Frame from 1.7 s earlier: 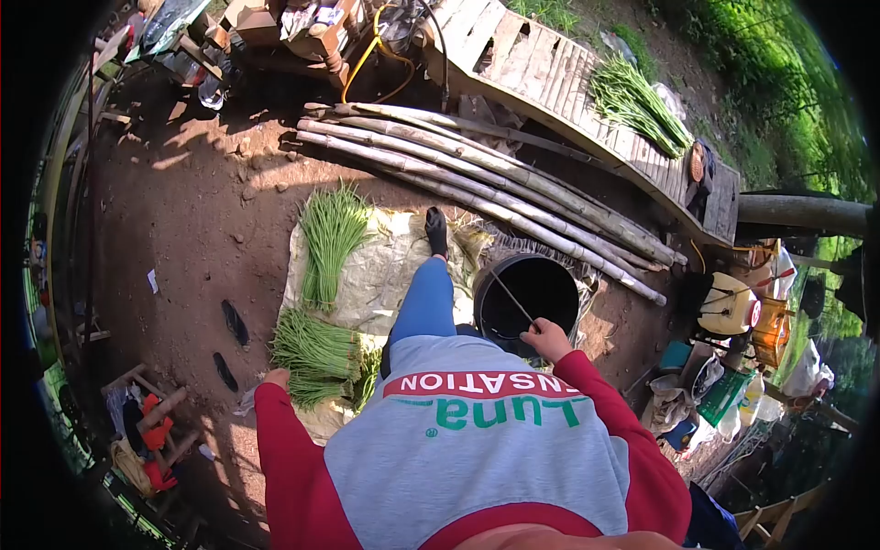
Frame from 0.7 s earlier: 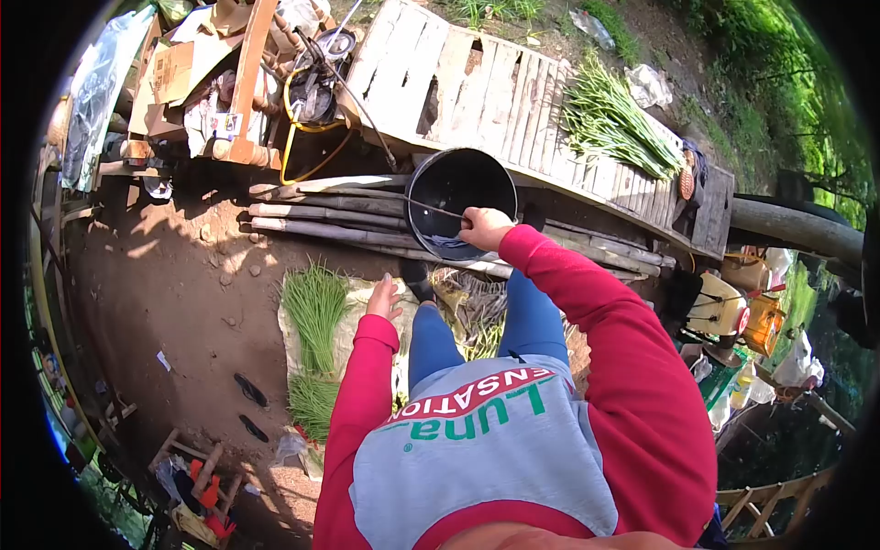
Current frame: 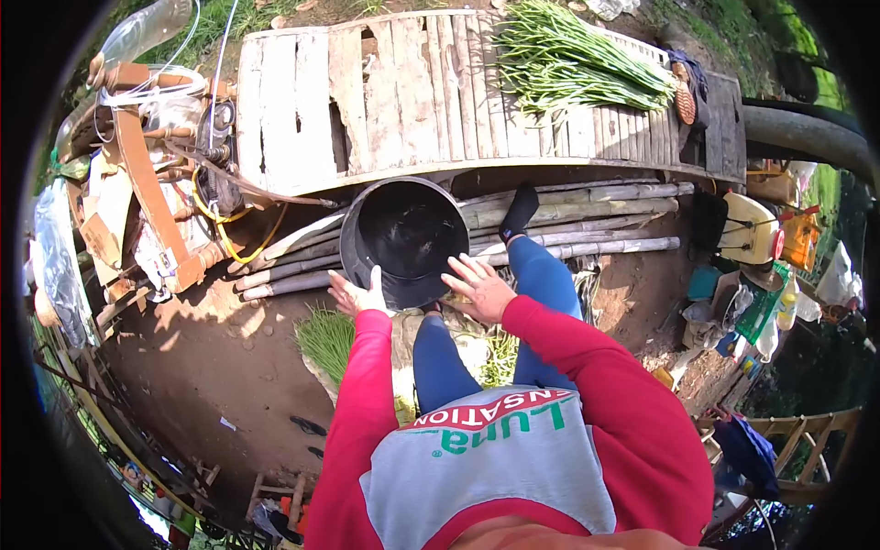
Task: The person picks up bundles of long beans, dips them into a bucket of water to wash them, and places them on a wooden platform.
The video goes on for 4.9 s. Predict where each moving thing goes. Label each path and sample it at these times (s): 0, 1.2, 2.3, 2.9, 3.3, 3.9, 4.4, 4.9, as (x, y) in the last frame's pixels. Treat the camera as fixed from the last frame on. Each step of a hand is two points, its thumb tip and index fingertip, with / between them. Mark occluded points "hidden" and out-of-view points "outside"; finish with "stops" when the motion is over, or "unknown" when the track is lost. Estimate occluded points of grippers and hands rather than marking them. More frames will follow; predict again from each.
long bean bundle with blue band: (584, 62) (603, 77) (436, 246) (460, 278) (477, 288) (460, 279) (456, 287) (459, 289)
left hand: (376, 267)/(328, 270) (350, 225)/(334, 221) (389, 237)/(411, 237) (412, 252)/(425, 252) (403, 236)/(404, 259) (402, 222)/(400, 231) (405, 224)/(410, 229) (410, 223)/(405, 232)
right hand: (459, 306)/(445, 274) (631, 104)/(631, 86) (398, 232)/(407, 237) (412, 238)/(419, 240) (444, 221)/(452, 229) (413, 224)/(414, 231) (414, 240)/(416, 237) (415, 215)/(414, 219)

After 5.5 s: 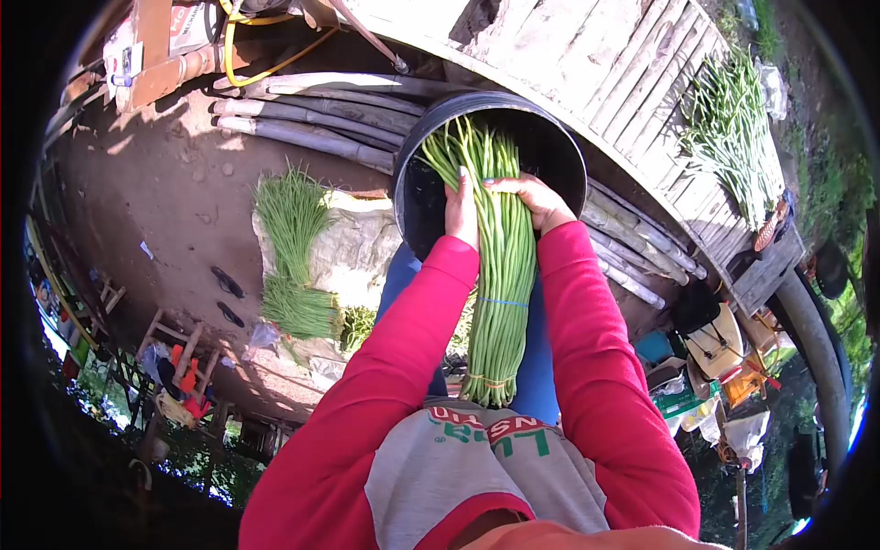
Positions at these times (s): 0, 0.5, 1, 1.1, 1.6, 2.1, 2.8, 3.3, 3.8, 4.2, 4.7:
long bean bundle with blue band: (500, 261) (487, 261) (491, 250) (489, 249) (462, 263) (469, 253) (470, 254) (470, 253) (495, 259) (498, 221) (524, 280)
left hand: (463, 170)/(465, 168) (482, 140)/(482, 135) (481, 136)/(490, 126) (475, 128)/(485, 122) (462, 156)/(454, 159) (477, 159)/(453, 148) (486, 143)/(485, 158) (484, 156)/(424, 156) (449, 166)/(459, 167) (485, 154)/(467, 167) (510, 234)/(520, 223)
right hand: (490, 185)/(483, 186) (499, 208)/(490, 195) (529, 149)/(515, 151) (536, 142)/(518, 158) (472, 163)/(483, 157) (472, 165)/(489, 161) (491, 150)/(499, 153) (527, 182)/(555, 172) (523, 200)/(541, 186) (481, 181)/(481, 179) (507, 306)/(552, 245)

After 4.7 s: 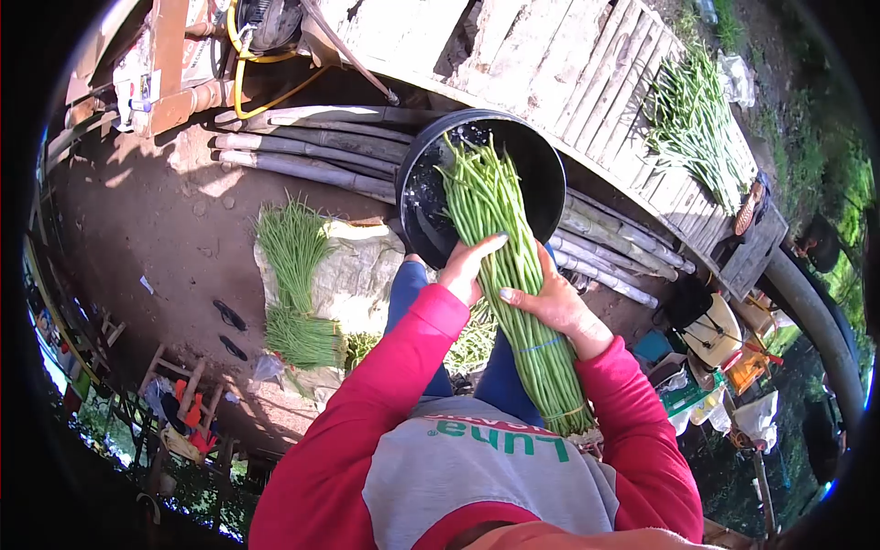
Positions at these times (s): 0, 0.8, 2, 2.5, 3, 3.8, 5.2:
long bean bundle with blue band: (514, 275) (512, 272) (481, 222) (491, 230) (518, 280) (509, 329) outside
left hand: (498, 236)/(506, 227) (441, 215)/(476, 212) (462, 175)/(468, 183) (461, 192)/(461, 196) (493, 259)/(514, 252) (463, 263)/(484, 254) (419, 160)/(411, 138)
right hand: (502, 296)/(537, 243) (552, 280)/(533, 250) (468, 171)/(466, 179) (489, 184)/(483, 188) (530, 286)/(517, 249) (532, 402)/(520, 329) (540, 37)/(579, 22)

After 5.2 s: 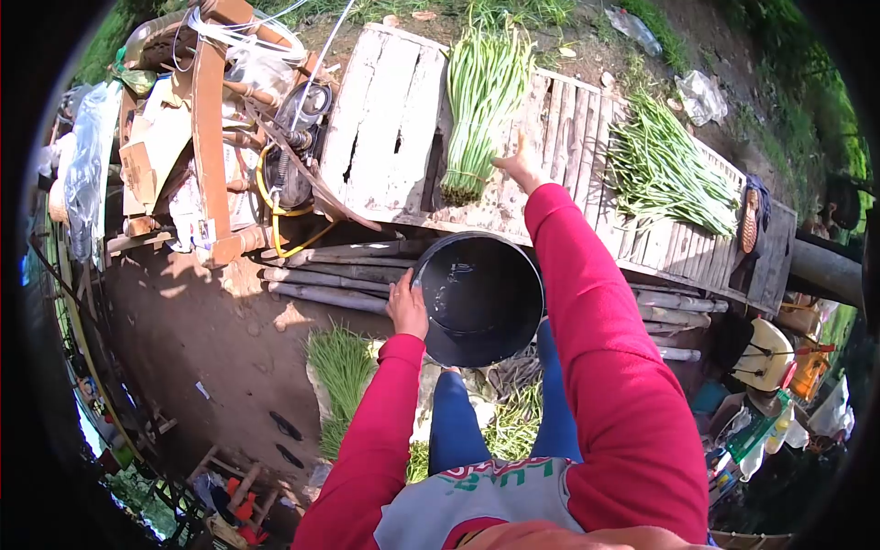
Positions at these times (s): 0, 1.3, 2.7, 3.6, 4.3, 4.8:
black plastic bucket: (477, 298) (454, 306) (474, 295) stops
long bean bundle with pink bands: (660, 181) (667, 201) (517, 408) (511, 336) (499, 350) (502, 355)
left hand: (417, 286)/(409, 269) (416, 279)/(400, 271) (506, 413)/(510, 383) (472, 281)/(477, 288) (464, 300)/(475, 297) (452, 296)/(438, 308)
right hand: (490, 159)/(520, 130) (699, 226)/(706, 195) (533, 448)/(539, 375) (473, 293)/(472, 298) (478, 287)/(478, 299) (502, 300)/(502, 297)

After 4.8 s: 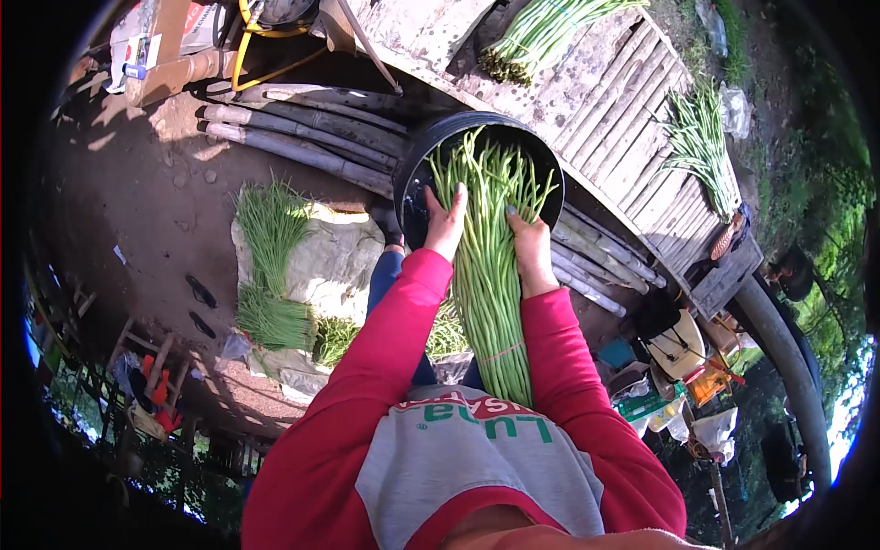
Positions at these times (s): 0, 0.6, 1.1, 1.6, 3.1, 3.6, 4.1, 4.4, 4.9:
long bean bundle with pink bands: (491, 268) (487, 271) (490, 269) (490, 269) (480, 279) (517, 315) (493, 243) (502, 260) (505, 287)
left hand: (461, 187)/(426, 190) (458, 174)/(487, 194) (489, 206)/(480, 180) (476, 181)/(472, 173) (471, 172)/(477, 173) (486, 235)/(430, 226) (481, 196)/(488, 196) (490, 221)/(475, 207) (502, 270)/(480, 242)
right hand: (512, 208)/(509, 203) (505, 222)/(500, 200) (526, 203)/(509, 218) (520, 212)/(517, 208) (514, 245)/(476, 255) (516, 314)/(507, 264) (496, 194)/(484, 196) (504, 216)/(484, 220) (519, 256)/(495, 246)

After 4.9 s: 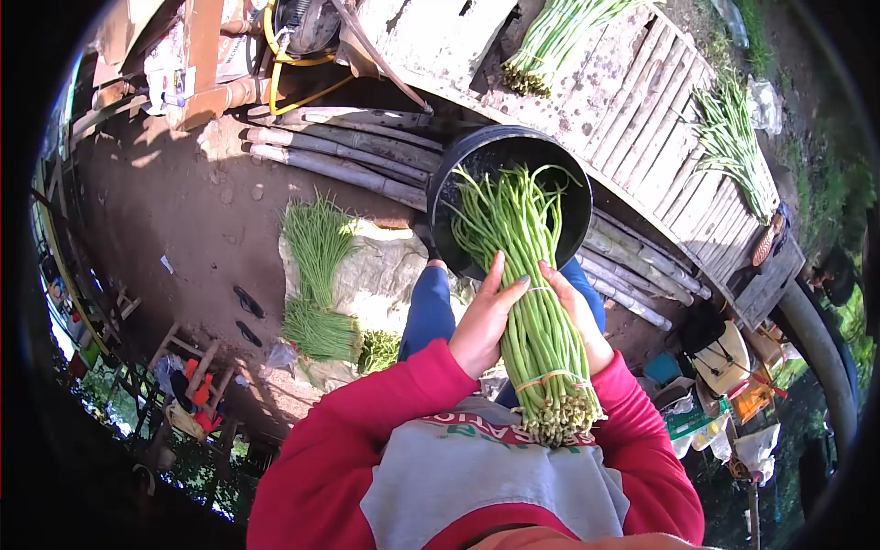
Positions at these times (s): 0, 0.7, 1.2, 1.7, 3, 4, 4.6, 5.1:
long bean bundle with pink bands: (531, 296) (514, 239) (530, 305) (528, 306) (529, 317) (493, 222) (495, 227) (503, 221)
left hand: (524, 278)/(507, 252) (501, 204)/(498, 195) (504, 253)/(518, 249) (467, 174)/(449, 178) (478, 163)/(466, 179) (439, 195)/(437, 165) stops
right hand: (545, 265)/(522, 256) (521, 203)/(506, 213) (557, 330)/(535, 322) (554, 344)/(533, 327) (542, 378)/(570, 310) (489, 193)/(489, 194) (480, 206)/(484, 208) (487, 198)/(492, 206)

